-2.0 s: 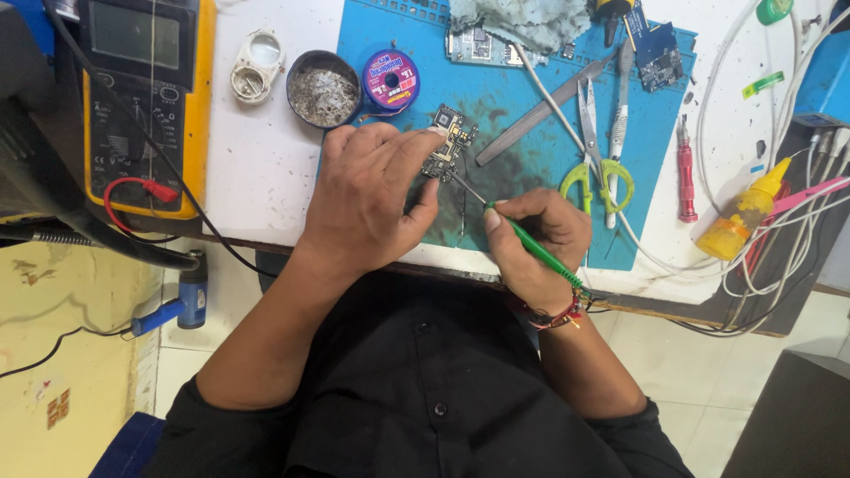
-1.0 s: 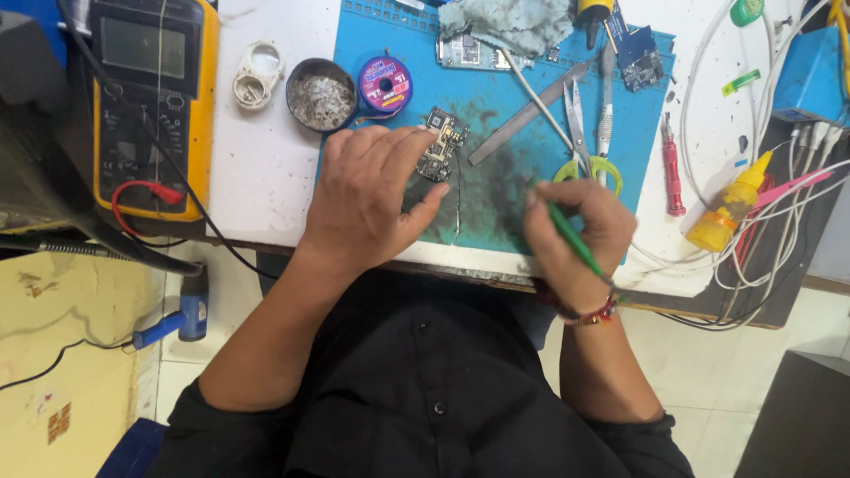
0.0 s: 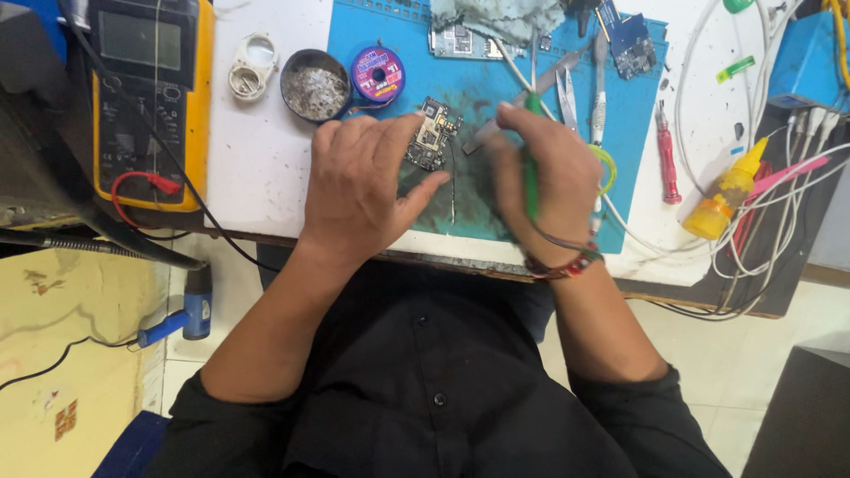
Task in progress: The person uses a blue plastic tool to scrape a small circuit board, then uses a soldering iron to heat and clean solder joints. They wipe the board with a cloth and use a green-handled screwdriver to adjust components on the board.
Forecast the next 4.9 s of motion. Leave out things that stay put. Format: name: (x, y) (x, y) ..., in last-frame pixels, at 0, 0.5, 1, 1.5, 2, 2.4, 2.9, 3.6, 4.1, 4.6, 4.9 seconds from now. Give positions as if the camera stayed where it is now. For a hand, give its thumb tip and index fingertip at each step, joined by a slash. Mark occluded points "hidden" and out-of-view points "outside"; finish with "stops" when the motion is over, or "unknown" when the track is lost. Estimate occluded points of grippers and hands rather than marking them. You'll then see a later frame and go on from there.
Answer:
small black circuit board: (432, 134) (428, 149) (441, 155) (450, 156) stops
green-handled soldering iron: (533, 143) (562, 141) (546, 193) (518, 215) stops
flat metal file: (527, 97) (553, 81) stops
left hand: (440, 181)/(417, 120) (407, 179)/(424, 131) (440, 183)/(419, 125) stops
right hand: (495, 149)/(506, 124) (535, 142)/(551, 106) (536, 183)/(542, 166) (493, 199)/(503, 193) stops

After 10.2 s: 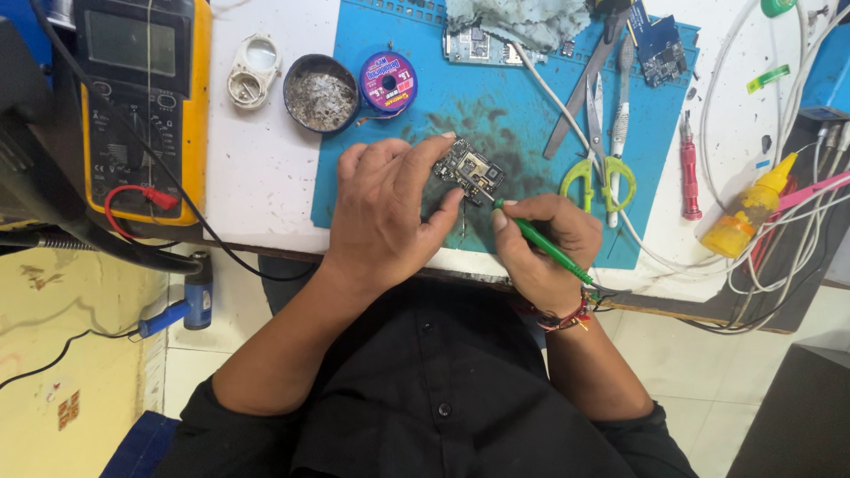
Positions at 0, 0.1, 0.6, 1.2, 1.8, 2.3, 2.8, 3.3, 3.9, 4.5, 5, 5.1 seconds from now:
small black circuit board: (469, 169) (468, 169) (468, 170) (468, 169) (468, 169) (472, 173) (465, 185) (450, 175) (453, 171) (451, 164) stops
green-handled soldering iron: (527, 231) (529, 230) (528, 233) (530, 232) (533, 232) (588, 223) (628, 208) (628, 212) (612, 216) (527, 227) stops
left hand: (457, 195)/(447, 136) (457, 195)/(446, 136) (456, 195)/(446, 136) (456, 194)/(446, 135) (457, 194)/(446, 136) (466, 203)/(457, 137) (466, 212)/(482, 140) (450, 205)/(445, 151) (450, 197)/(443, 149) stops
right hand: (502, 213)/(511, 208) (502, 214)/(512, 208) (504, 215)/(513, 210) (505, 214)/(514, 210) (504, 214)/(515, 211) (571, 199)/(583, 191) (609, 181)/(617, 177) (607, 183)/(609, 178) (584, 190)/(590, 186) (504, 209)/(514, 204) stops

